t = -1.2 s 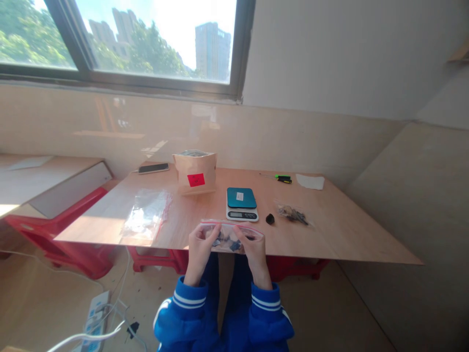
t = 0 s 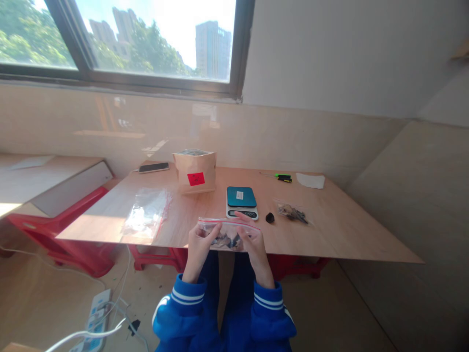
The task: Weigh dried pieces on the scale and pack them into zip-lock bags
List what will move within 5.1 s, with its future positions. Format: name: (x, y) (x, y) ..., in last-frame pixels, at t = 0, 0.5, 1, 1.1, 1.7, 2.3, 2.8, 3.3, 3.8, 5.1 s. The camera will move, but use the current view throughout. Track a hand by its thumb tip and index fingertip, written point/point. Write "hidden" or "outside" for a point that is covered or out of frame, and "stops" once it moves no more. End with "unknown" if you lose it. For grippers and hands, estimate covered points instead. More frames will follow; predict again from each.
clear zip-lock bag of dried pieces: (228, 236) (231, 239) (229, 240) (228, 243) (233, 247) (296, 218) (298, 210) stops
dark dried piece: (270, 218) (270, 218) (270, 218) (270, 218) (270, 218) (270, 218) (270, 217) (245, 192) stops
brown paper pouch with red label: (196, 173) (196, 173) (196, 173) (196, 173) (196, 173) (196, 173) (196, 173) (196, 173) (199, 171) (193, 197)
left hand: (222, 225)/(221, 225) (225, 230)/(225, 230) (225, 229)/(223, 234) (224, 229)/(226, 234) (214, 225)/(221, 233) (191, 219)/(200, 224) (185, 219)/(194, 224) (180, 213)/(189, 218) (196, 165)/(198, 154) (198, 214)/(197, 209)
right hand: (236, 225)/(235, 216) (239, 226)/(235, 233) (234, 226)/(232, 233) (235, 225)/(233, 234) (249, 231)/(247, 238) (301, 217)/(308, 209) (273, 216)/(270, 204) (245, 195)/(246, 190) (247, 185)/(241, 182) unknown

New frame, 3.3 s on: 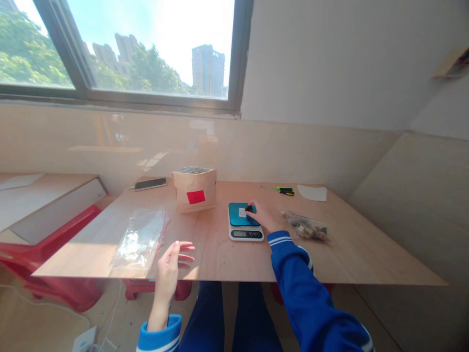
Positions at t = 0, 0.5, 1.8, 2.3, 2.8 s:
brown paper pouch with red label: (196, 191) (199, 190) (194, 221) stops
left hand: (180, 242)/(189, 245) (196, 184)/(198, 172) (200, 242)/(198, 237) (193, 229)/(183, 211) (192, 231)/(184, 213)

